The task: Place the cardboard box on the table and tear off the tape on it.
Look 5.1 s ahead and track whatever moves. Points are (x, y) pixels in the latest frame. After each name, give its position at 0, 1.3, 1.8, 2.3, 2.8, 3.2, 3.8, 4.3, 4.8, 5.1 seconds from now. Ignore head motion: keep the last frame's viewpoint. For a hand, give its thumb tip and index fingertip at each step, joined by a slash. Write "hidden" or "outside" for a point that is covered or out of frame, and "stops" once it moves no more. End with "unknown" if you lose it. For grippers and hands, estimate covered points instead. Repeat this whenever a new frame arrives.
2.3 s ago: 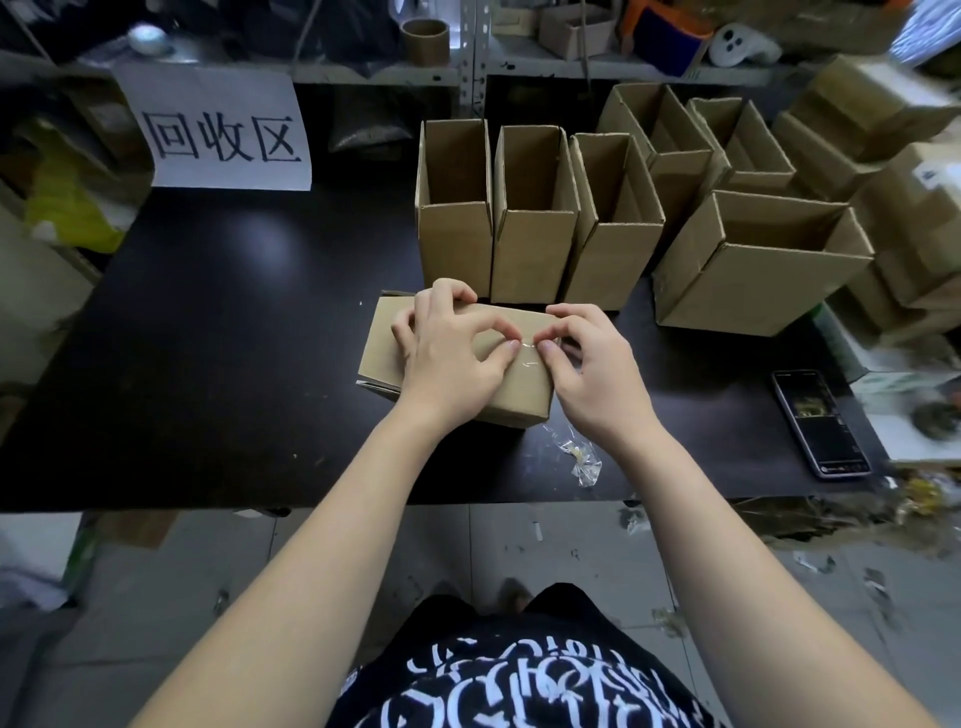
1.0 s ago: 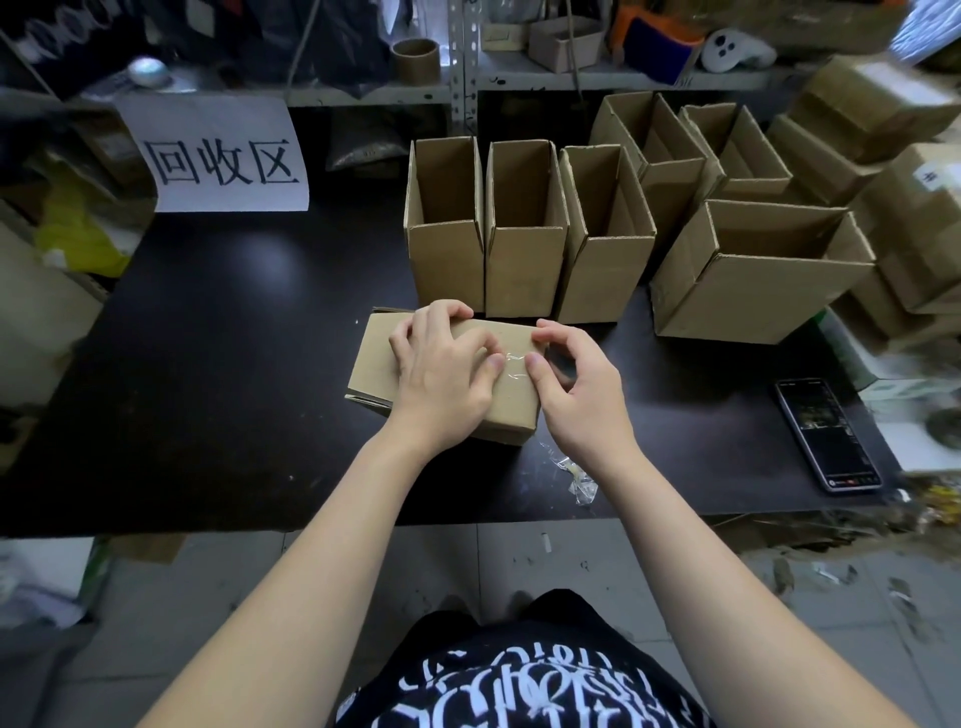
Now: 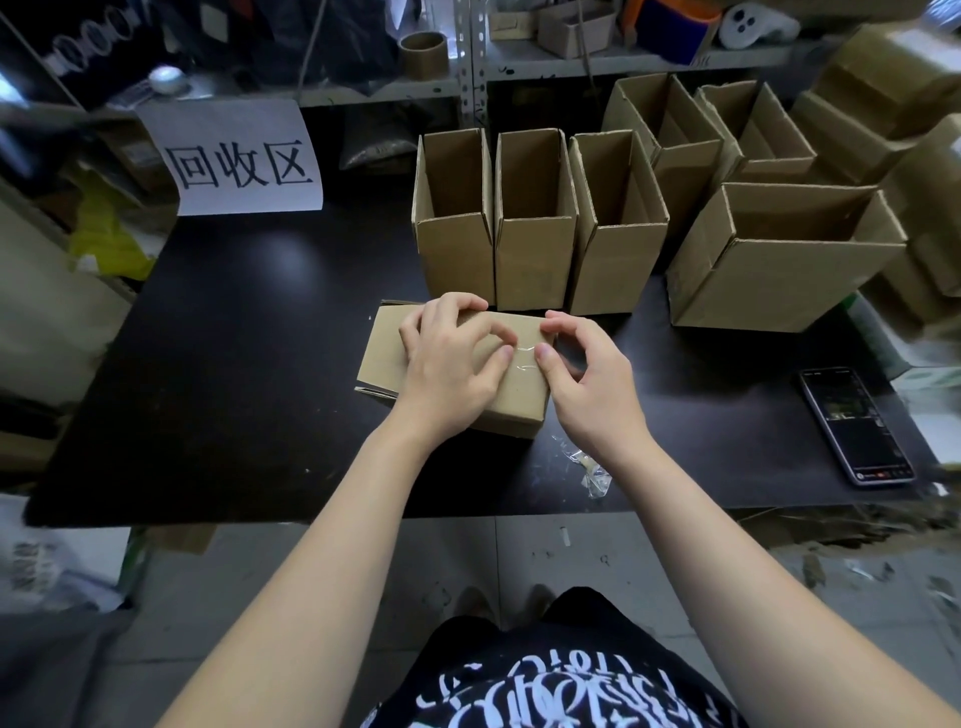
closed brown cardboard box: (455, 369) (493, 299) (487, 317) (491, 318) (493, 317) (495, 318) (511, 317) (503, 329) (502, 317) (515, 319)
small piece of clear tape: (522, 357) (513, 331) (492, 338) (495, 339) (496, 338) (497, 336) (511, 337) (515, 342) (578, 332) (580, 450)
left hand: (507, 345)/(510, 342) (498, 347)/(482, 329) (484, 332)/(479, 327) (482, 331)/(481, 330) (482, 330)/(479, 323) (484, 320)/(483, 320) (497, 339)/(507, 319) (504, 372)/(470, 310) (506, 360)/(463, 302) (517, 358)/(483, 305)
right hand: (546, 346)/(543, 327) (544, 326)/(560, 308) (526, 338)/(537, 322) (528, 340)/(539, 324) (529, 339)/(541, 321) (529, 339)/(540, 321) (514, 344)/(504, 324) (514, 333)/(509, 339) (587, 328)/(580, 332) (581, 468)/(587, 474)

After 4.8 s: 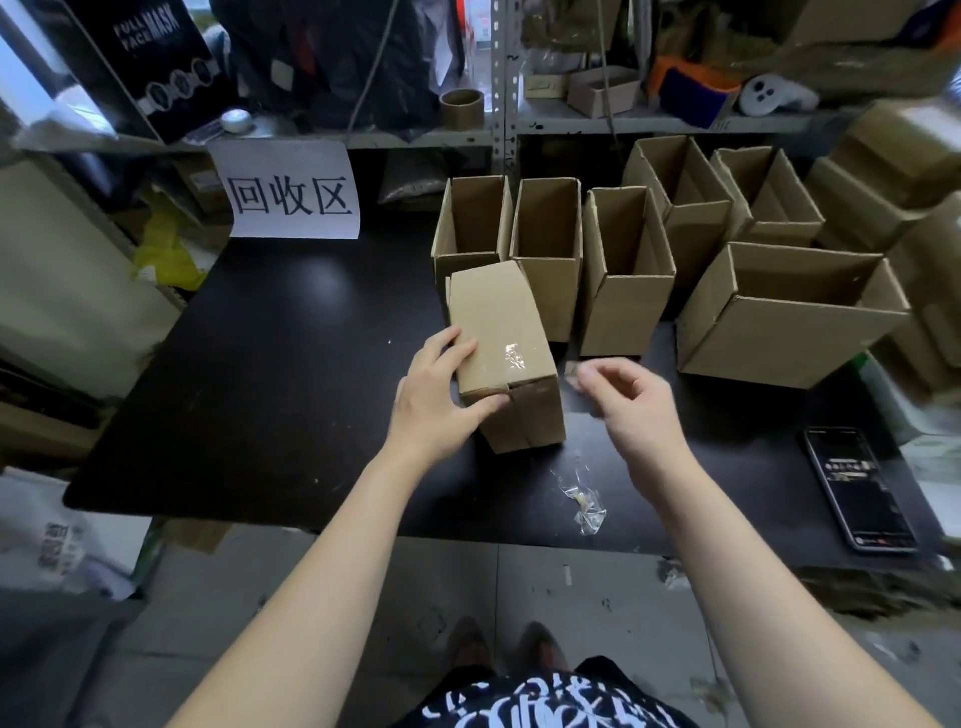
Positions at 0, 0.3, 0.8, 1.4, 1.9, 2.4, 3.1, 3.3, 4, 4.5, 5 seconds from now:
closed brown cardboard box: (505, 354) (517, 357) (516, 358) (516, 358) (514, 356) (518, 356) (524, 351) (513, 353) (502, 355) stops
small piece of clear tape: (572, 374) (575, 486) (573, 487) hidden hidden hidden hidden hidden hidden hidden hidden
strip of clear tape: (486, 365) (498, 363) (500, 368) (504, 371) (499, 373) (505, 373) (509, 370) (488, 365) (463, 357) stops
left hand: (505, 394)/(471, 337) (515, 393)/(488, 342) (491, 368)/(497, 355) (497, 362)/(504, 364) (492, 364)/(497, 368) (496, 365)/(502, 368) (492, 363)/(491, 351) (479, 362)/(478, 357) (452, 355)/(463, 358) (455, 355)/(461, 347) (459, 353)/(468, 356)
right hand: (581, 371)/(574, 374) (574, 504)/(579, 511) (577, 495)/(575, 485) (564, 469)/(594, 422) (519, 403)/(549, 357) (523, 402)/(553, 355) (525, 400)/(561, 360) (507, 409)/(545, 363) (495, 405)/(525, 356) stops

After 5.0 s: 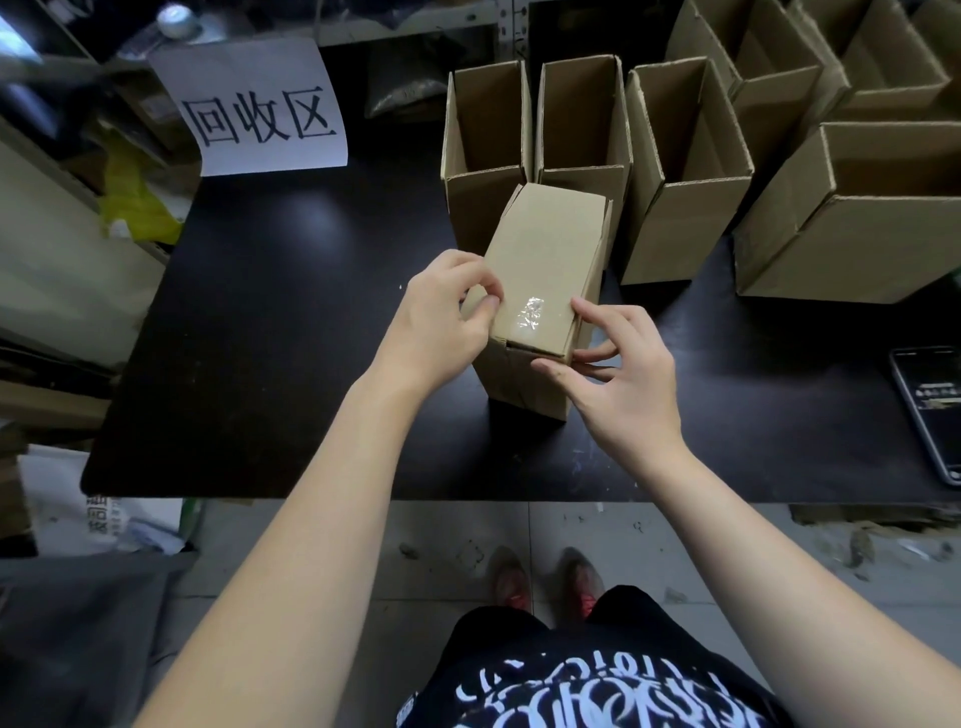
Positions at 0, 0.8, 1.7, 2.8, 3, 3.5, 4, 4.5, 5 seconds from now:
strip of clear tape: (497, 308) (499, 298) (501, 300) (497, 296) (503, 296) (501, 295) (475, 303) (482, 312) (488, 310)
left hand: (491, 300)/(503, 303) (497, 289)/(503, 292) (494, 295)/(503, 287) (490, 283)/(496, 290) (500, 289)/(505, 279) (496, 283)/(498, 289) (468, 298)/(479, 286) (478, 305)/(483, 302) (477, 304)/(490, 302)
right hand: (541, 362)/(577, 297) (542, 361)/(578, 298) (543, 359)/(578, 296) (540, 358)/(578, 294) (540, 358)/(578, 296) (539, 357)/(577, 293) (520, 365)/(548, 324) (524, 353)/(550, 318) (524, 352)/(547, 324)

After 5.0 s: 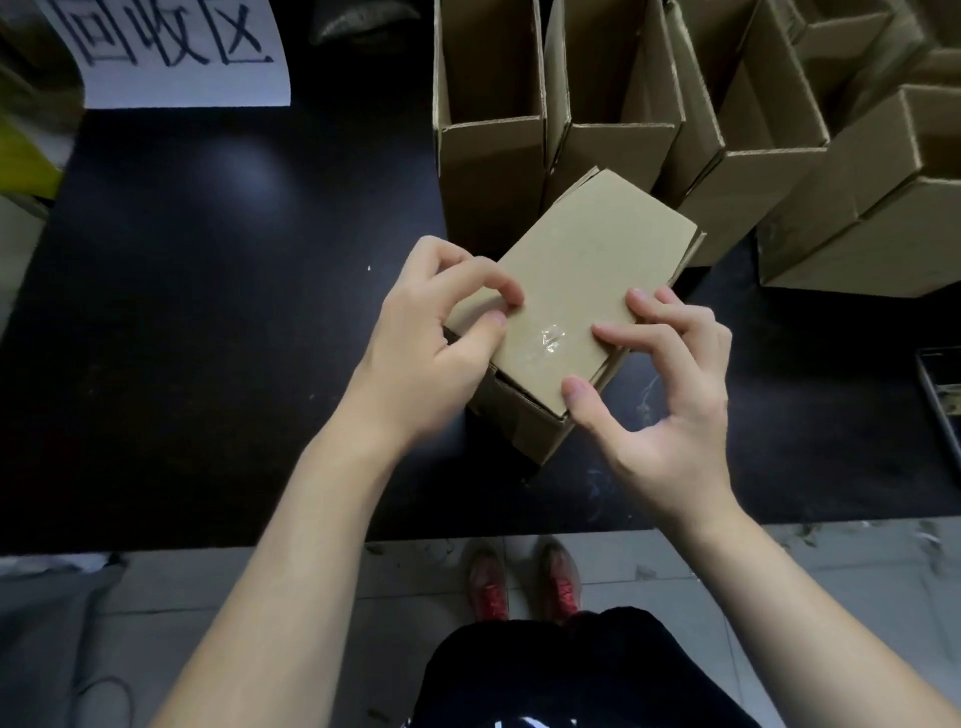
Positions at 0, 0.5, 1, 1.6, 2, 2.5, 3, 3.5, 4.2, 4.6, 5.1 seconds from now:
closed brown cardboard box: (575, 303) (554, 302) (526, 315) (518, 316) (522, 314) (531, 315) (536, 315) (538, 317) (548, 304) (576, 285) (587, 285)
strip of clear tape: (517, 320) (504, 332) (512, 357) (516, 346) (517, 346) (528, 351) (530, 354) (531, 348) (546, 347) (611, 364) (613, 391)
left hand: (499, 309)/(517, 308) (478, 316)/(492, 321) (495, 387)/(479, 307) (510, 388)/(498, 307) (510, 387)/(498, 306) (505, 380)/(496, 303) (503, 380)/(497, 305) (500, 379)/(494, 301) (516, 362)/(507, 288) (555, 339)/(527, 264) (562, 329)/(531, 260)
right hand: (571, 381)/(595, 339) (578, 365)/(580, 325) (560, 333)/(549, 320) (529, 336)/(527, 337) (530, 337)/(535, 336) (541, 338)/(544, 340) (544, 339)/(531, 339) (545, 343)/(537, 325) (548, 328)/(547, 340) (644, 351)/(632, 364) (661, 405)/(657, 413)

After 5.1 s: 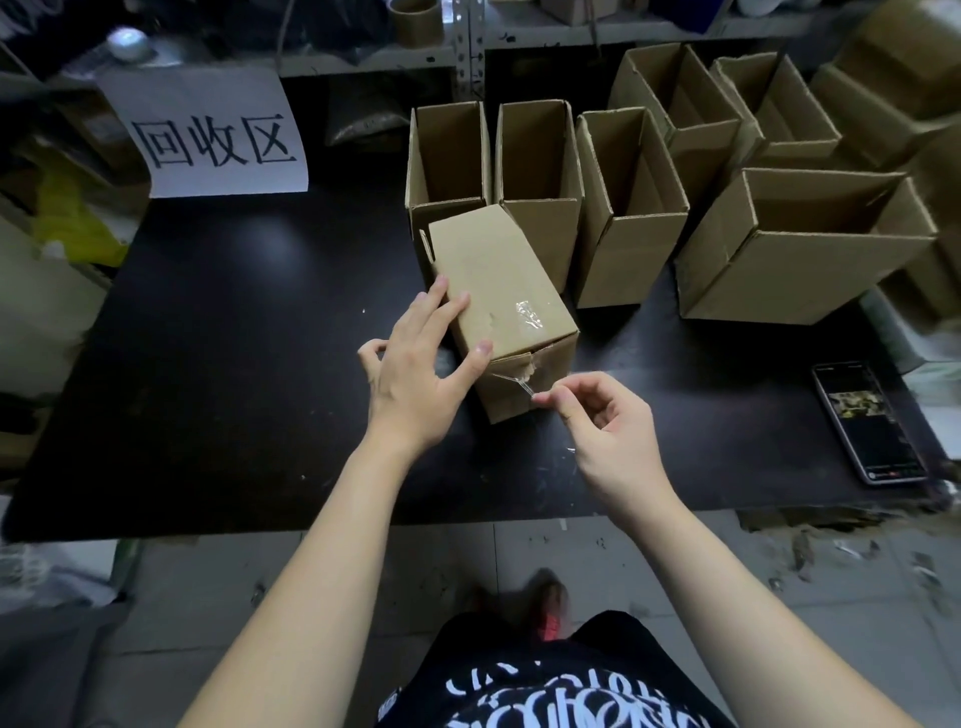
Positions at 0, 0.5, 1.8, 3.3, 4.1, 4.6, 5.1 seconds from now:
strip of clear tape: (521, 381) (514, 376) (501, 381) (489, 375) (482, 370) (477, 372) (507, 360)
left hand: (484, 339)/(466, 294) (471, 339)/(473, 300) (505, 306)/(510, 305) (511, 304)/(527, 311) (506, 294)/(518, 301) (501, 300)/(524, 294) (497, 318)/(507, 281)
right hand: (556, 390)/(551, 395) (568, 357)/(582, 318) (537, 354)/(555, 315) (539, 355)/(555, 318) (534, 350)/(552, 314) (535, 343)/(554, 297) (535, 309)/(530, 310)

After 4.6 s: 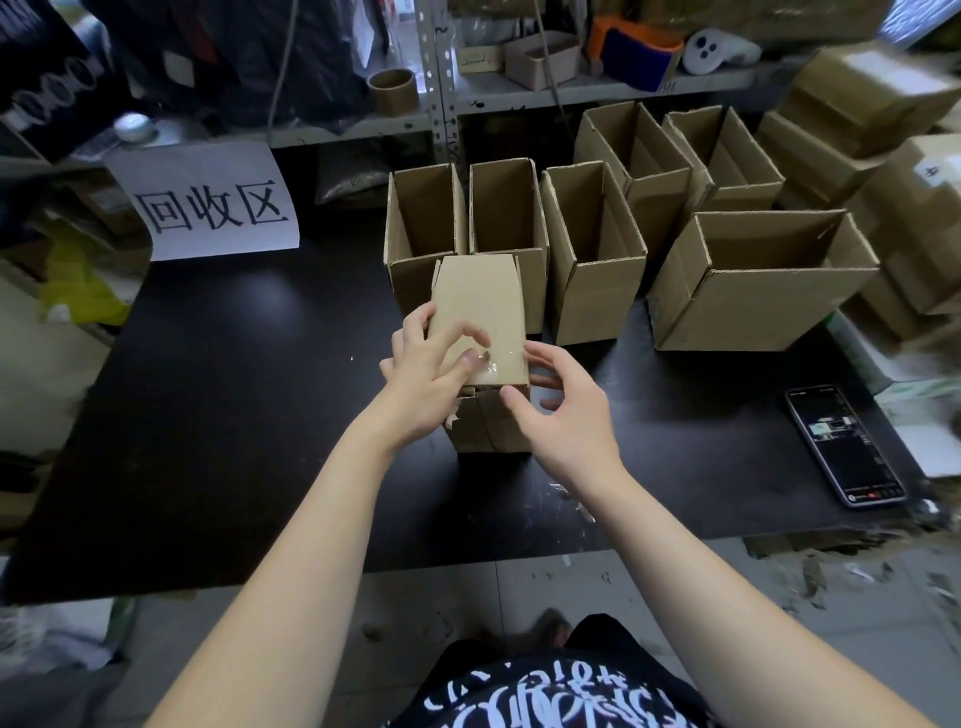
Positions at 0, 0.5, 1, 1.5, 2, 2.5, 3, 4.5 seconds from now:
closed brown cardboard box: (482, 348) (489, 347) (493, 347) (497, 350) (507, 361) (493, 351) (516, 470) (518, 448)
strip of clear tape: (452, 417) (482, 403) (492, 403) (509, 428) (550, 419) (569, 369) hidden (459, 331)
left hand: (471, 348)/(491, 343) (470, 364)/(478, 329) (479, 365)/(480, 329) (478, 365)/(483, 333) (486, 426)/(489, 360) (485, 384)/(473, 346) (466, 366)/(472, 355) (441, 356)/(446, 347)
right hand: (505, 387)/(521, 343) (504, 355)/(500, 355) (505, 401)/(496, 397) (531, 442)/(526, 446) (564, 437)/(556, 423) (567, 391)/(581, 392) (503, 397)/(508, 331) (514, 418)/(499, 402)

